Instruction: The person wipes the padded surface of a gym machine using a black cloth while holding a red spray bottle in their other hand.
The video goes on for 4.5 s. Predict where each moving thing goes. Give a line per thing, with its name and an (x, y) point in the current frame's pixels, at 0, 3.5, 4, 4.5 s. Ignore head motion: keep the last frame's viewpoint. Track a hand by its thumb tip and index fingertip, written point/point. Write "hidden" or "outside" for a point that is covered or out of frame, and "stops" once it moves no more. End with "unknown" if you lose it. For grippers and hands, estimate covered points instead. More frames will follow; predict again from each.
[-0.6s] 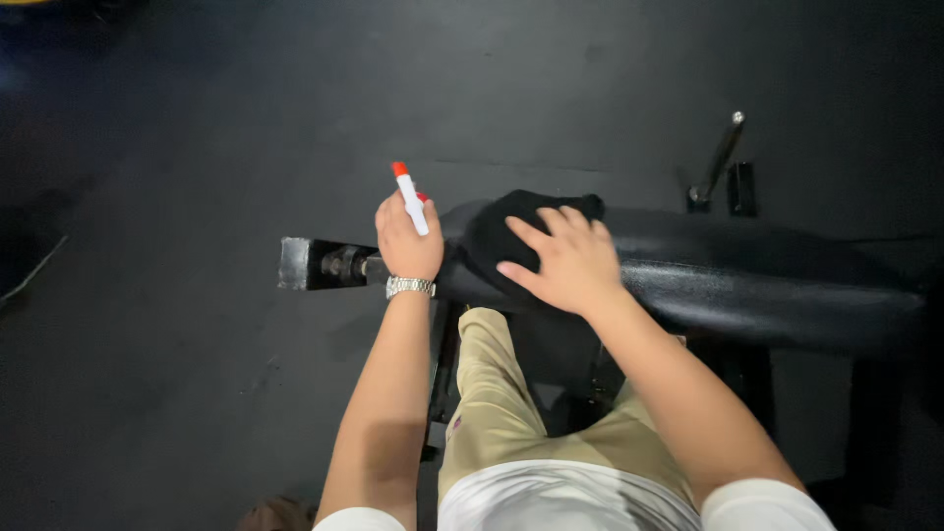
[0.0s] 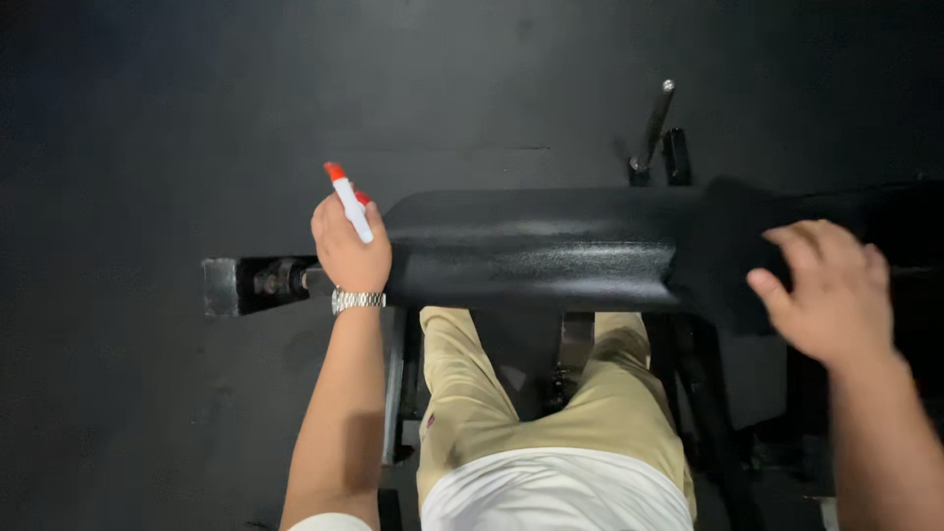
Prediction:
red spray bottle with white trigger head: (351, 208) (406, 189) (380, 199) (395, 191)
black cloth: (749, 258) (473, 250) (472, 257) (702, 227)
left hand: (370, 218)/(354, 205) (413, 194)/(396, 170) (391, 201)/(382, 173) (419, 218)/(408, 200)

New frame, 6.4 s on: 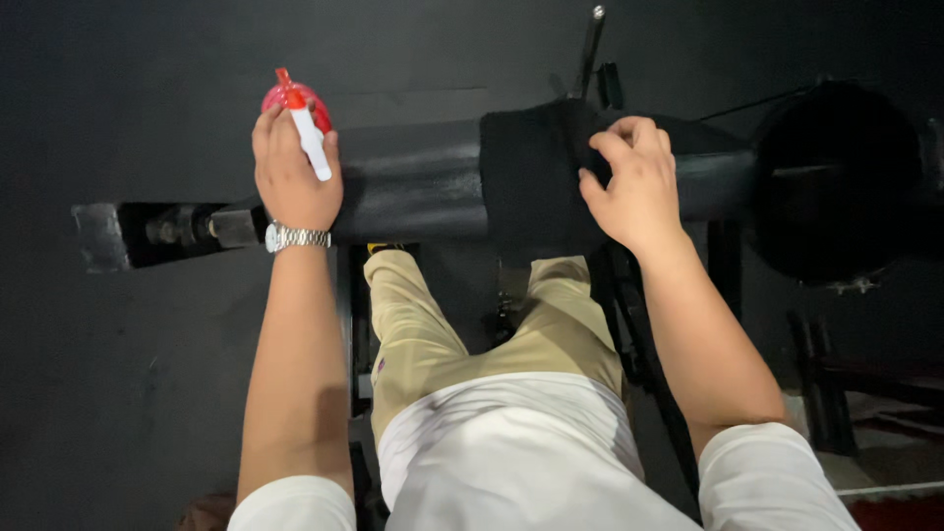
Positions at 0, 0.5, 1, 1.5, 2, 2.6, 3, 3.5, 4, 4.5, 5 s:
red spray bottle with white trigger head: (301, 121) (301, 118) (295, 117) (211, 108) (238, 120) (260, 126) (221, 129) (234, 133) (252, 136) (252, 121) (257, 128)
black cloth: (549, 177) (555, 172) (542, 170) (383, 145) (335, 182) (705, 133) (531, 119) (381, 142) (648, 104) (349, 127) (585, 106)
left hand: (332, 137)/(303, 116) (329, 133)/(297, 106) (321, 134)/(298, 101) (246, 127)/(206, 105) (233, 111)/(208, 100) (277, 141)/(240, 122) (281, 152)/(227, 139) (287, 154)/(245, 139) (309, 160)/(248, 147) (318, 155)/(294, 149) (324, 163)/(303, 163)
right hand: (587, 179)/(596, 151) (599, 141)/(613, 105) (531, 189)/(541, 131) (361, 178)/(354, 135) (281, 231)/(259, 183) (666, 116)/(684, 108) (495, 113)/(501, 113) (323, 125)/(333, 131) (622, 101)/(626, 102) (331, 145)/(316, 137) (582, 140)/(556, 127)

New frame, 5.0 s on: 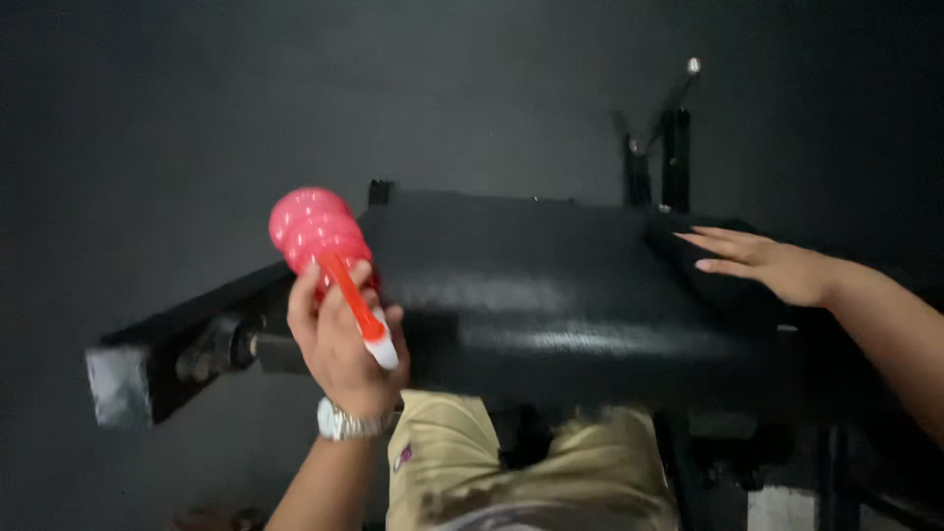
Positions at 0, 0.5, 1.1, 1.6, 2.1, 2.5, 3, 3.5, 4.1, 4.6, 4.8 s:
red spray bottle with white trigger head: (327, 257) (334, 255) (343, 262) (342, 255) (334, 259) (340, 261) (338, 260) (318, 261) (300, 338) (295, 478) (354, 460)
black cloth: (723, 268) (409, 200) (748, 272) (811, 359) (488, 343) (633, 367) (836, 369) (708, 346) (421, 304) (363, 305) (443, 330)
left hand: (405, 312)/(376, 299) (414, 309)/(394, 293) (397, 296)/(366, 262) (389, 294)/(356, 263) (385, 286)/(346, 271) (386, 282)/(342, 266) (390, 296)/(350, 267) (357, 305)/(315, 264) (384, 442)/(357, 403) outside/(345, 522) (439, 529)/(385, 501)
right hand: (700, 290)/(665, 258) (393, 215)/(369, 200) (701, 255)/(687, 241) (761, 384)/(783, 323) (432, 414)/(443, 358) (596, 432)/(589, 382) (775, 446)/(822, 353) (659, 423)/(665, 352) (390, 382)/(374, 345) (352, 401)/(311, 334) (438, 423)/(399, 362)

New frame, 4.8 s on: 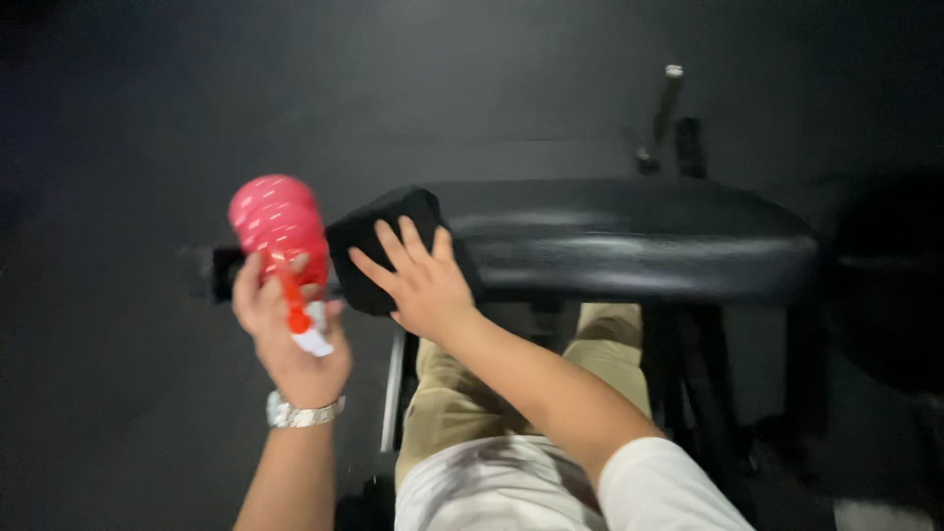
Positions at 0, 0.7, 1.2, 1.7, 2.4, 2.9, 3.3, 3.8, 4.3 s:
red spray bottle with white trigger head: (286, 251) (350, 181) (344, 182) (340, 182) (342, 186) (501, 167) (520, 185) stops
black cloth: (395, 248) (744, 269) (715, 236) (748, 243) (743, 252) (749, 261) (744, 236) (742, 234) (749, 258)
left hand: (343, 307)/(315, 297) (372, 205)/(366, 184) (371, 208)/(354, 182) (366, 207)/(351, 184) (366, 210)/(355, 189) (510, 230)/(522, 207) (534, 251)/(549, 210) stops
right hand: (404, 329)/(358, 262) (692, 313)/(720, 232) (683, 212)/(704, 192) (732, 234)/(749, 195) (735, 250)/(754, 212) (720, 293)/(756, 250) (755, 230)/(771, 205) (751, 225)/(760, 200) (740, 275)/(764, 231)

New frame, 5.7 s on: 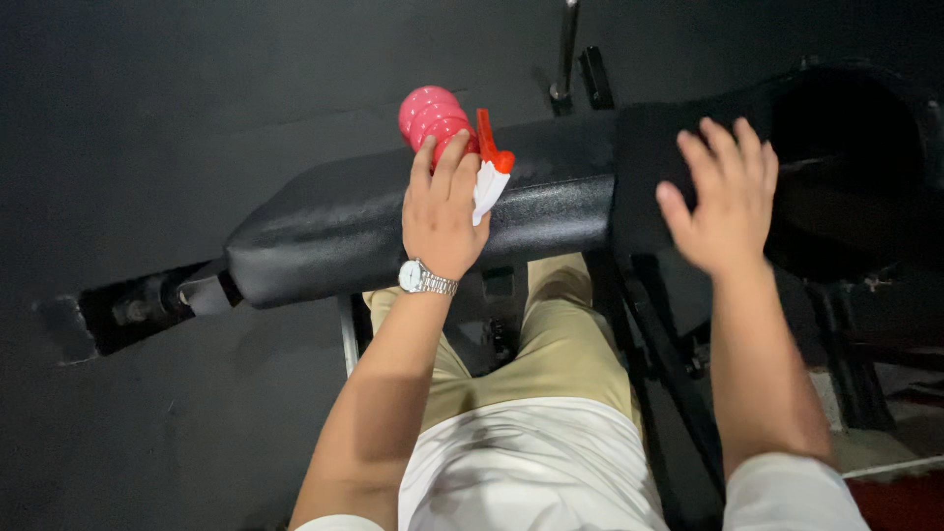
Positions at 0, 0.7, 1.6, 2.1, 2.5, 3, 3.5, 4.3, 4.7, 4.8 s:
red spray bottle with white trigger head: (451, 142) (451, 143) (450, 140) (444, 142) (296, 194) (115, 294) (343, 216) (672, 134) (654, 143) (653, 146)
black cloth: (681, 177) (674, 166) (598, 206) (613, 203) (425, 232) (262, 260) (457, 242) (883, 493) (875, 235) (814, 228)
left hand: (477, 194)/(476, 162) (478, 197)/(474, 164) (476, 200)/(474, 161) (481, 188)/(459, 153) (362, 235)/(331, 213) (203, 330)/(164, 315) (376, 278)/(371, 256) (653, 218)/(700, 174) (649, 233)/(688, 198) (649, 232)/(689, 196)
right hand: (657, 195)/(681, 143) (650, 181)/(665, 133) (580, 268)/(577, 225) (588, 279)/(572, 177) (421, 282)/(383, 223) (241, 300)/(206, 269) (449, 303)/(431, 250) (892, 381)/outside (801, 279)/(882, 228) (763, 263)/(800, 219)

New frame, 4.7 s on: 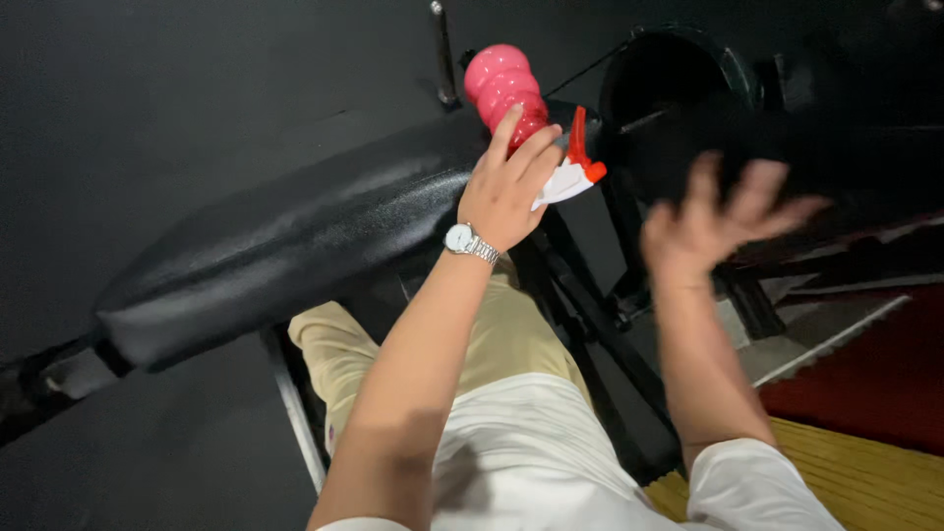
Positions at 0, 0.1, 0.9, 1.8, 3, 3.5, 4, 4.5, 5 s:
red spray bottle with white trigger head: (522, 121) (522, 124) (511, 122) (294, 137) (313, 139) (314, 149) stops
black cloth: (708, 165) (667, 172) (650, 162) (411, 186) (528, 165) (546, 161) (556, 143) (552, 156) (481, 173)
left hand: (539, 203)/(561, 164) (538, 203)/(561, 162) (531, 198)/(548, 152) (345, 166)/(316, 133) (355, 178)/(329, 145) (358, 182)/(335, 149) (360, 184)/(342, 152) (360, 194)/(345, 153) (358, 192)/(344, 154)
right hand: (665, 214)/(711, 159) (637, 210)/(655, 166) (603, 213)/(627, 167) (368, 274)/(354, 180) (507, 213)/(507, 162) (517, 151)/(528, 116) (540, 124)/(550, 101) (543, 184)/(546, 129) (458, 222)/(466, 156)

